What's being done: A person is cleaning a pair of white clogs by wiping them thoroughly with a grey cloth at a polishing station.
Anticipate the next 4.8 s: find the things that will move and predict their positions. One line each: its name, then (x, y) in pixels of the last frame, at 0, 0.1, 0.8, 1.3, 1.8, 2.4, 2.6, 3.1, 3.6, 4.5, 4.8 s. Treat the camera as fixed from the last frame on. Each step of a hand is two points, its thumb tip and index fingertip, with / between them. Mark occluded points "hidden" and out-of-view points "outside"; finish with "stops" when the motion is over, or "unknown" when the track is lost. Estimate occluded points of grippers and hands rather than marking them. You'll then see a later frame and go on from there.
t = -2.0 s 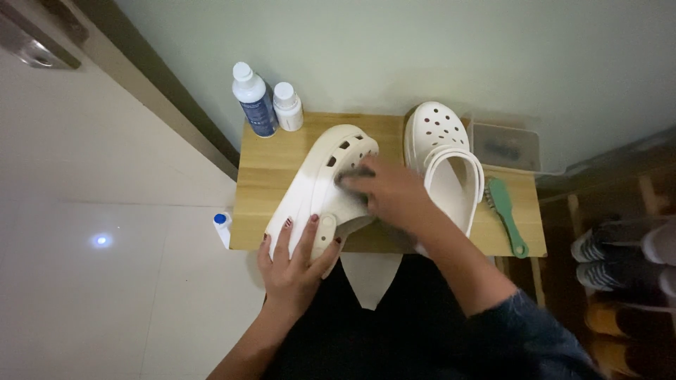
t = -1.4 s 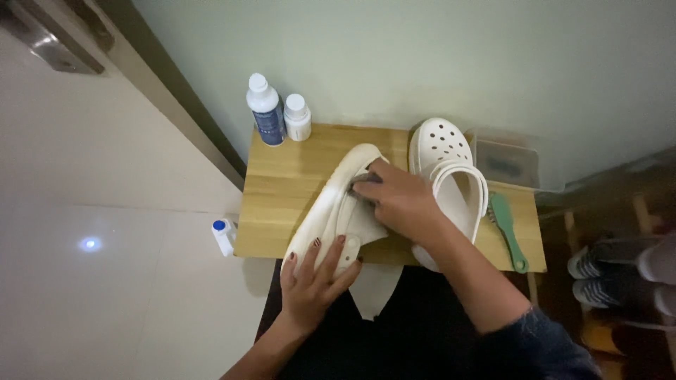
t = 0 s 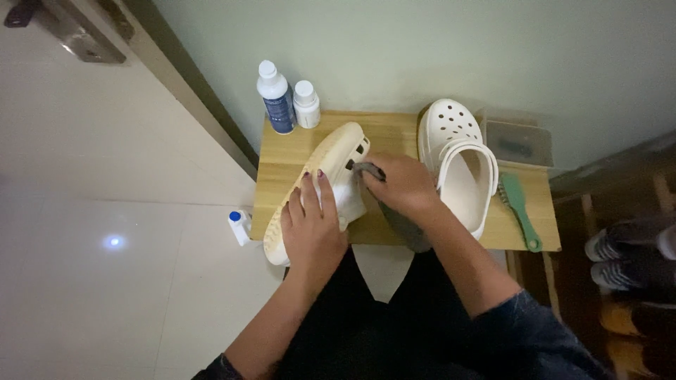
white clog: (319, 190) (318, 191) (319, 188) (323, 185) (328, 183) (332, 198) (331, 201) (333, 199) (309, 209) (320, 215) (310, 204)
grey cloth: (396, 214) (395, 213) (403, 197) (410, 194) (414, 185) (415, 186) (413, 195) (427, 208) (417, 198) (415, 219) (415, 216)
left hand: (335, 214)/(322, 173) (331, 204)/(325, 173) (337, 194)/(337, 167) (331, 198)/(337, 168) (342, 225)/(343, 165) (326, 241)/(300, 169) (325, 243)/(301, 176) (328, 237)/(301, 170) (284, 227)/(268, 154) (282, 245)/(290, 174) (269, 206)/(293, 165)
right hand: (363, 170)/(361, 159) (362, 170)/(362, 158) (372, 158)/(371, 152) (380, 152)/(383, 150) (377, 147)/(380, 140) (382, 146)/(381, 138) (370, 156)/(372, 146) (382, 157)/(380, 161) (393, 154)/(390, 158) (390, 180)/(387, 187) (383, 177)/(373, 176)

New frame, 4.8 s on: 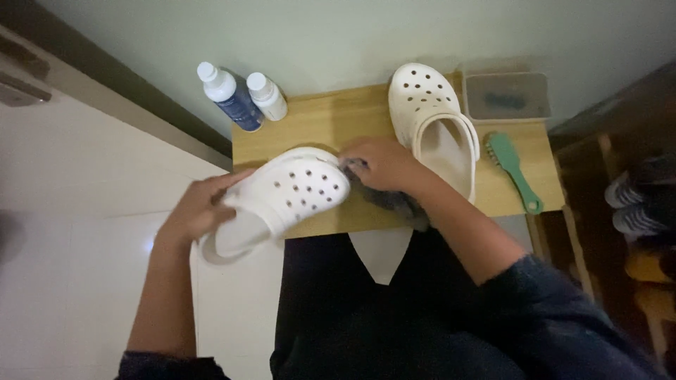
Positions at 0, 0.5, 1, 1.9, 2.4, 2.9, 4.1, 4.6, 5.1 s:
white clog: (275, 203) (279, 191) (289, 174) stops
grey cloth: (387, 196) (387, 202) (374, 192) (366, 196) (361, 193) (360, 191) (360, 196) (354, 198) (350, 198)
left hand: (231, 213)/(250, 166) (235, 166)/(244, 158) (255, 177)/(247, 170) (256, 186)/(253, 168) (254, 188)/(252, 171) (257, 188)/(256, 173) (268, 197)/(259, 174) (265, 196)/(259, 181) (263, 192)/(260, 180)
right hand: (346, 162)/(338, 161) (356, 174)/(340, 170) (355, 147)/(352, 139) (350, 148)/(353, 159) (337, 148)/(335, 139) (332, 145)/(328, 133) (339, 149)/(347, 146) (332, 161)/(325, 151) (327, 159)/(323, 148)

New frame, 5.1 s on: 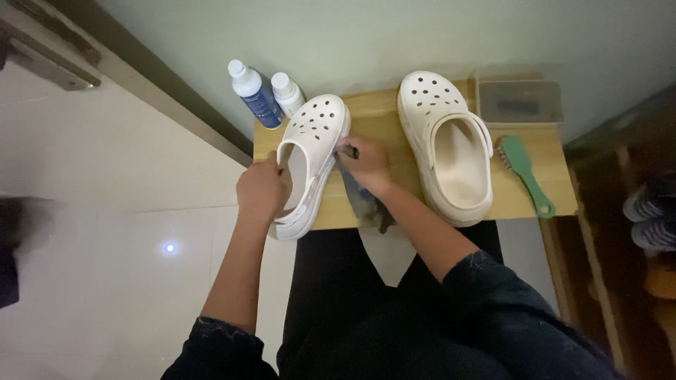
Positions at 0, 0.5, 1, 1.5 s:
white clog: (309, 165) (312, 167) (321, 174) (320, 172)
grey cloth: (361, 192) (360, 191) (351, 173) (345, 170)
left hand: (279, 179)/(277, 168) (289, 183)/(281, 166) (303, 191)/(291, 177) (301, 192)/(290, 175)
right hand: (341, 153)/(338, 143) (350, 145)/(352, 138) (338, 142)/(323, 136) (341, 158)/(327, 154)

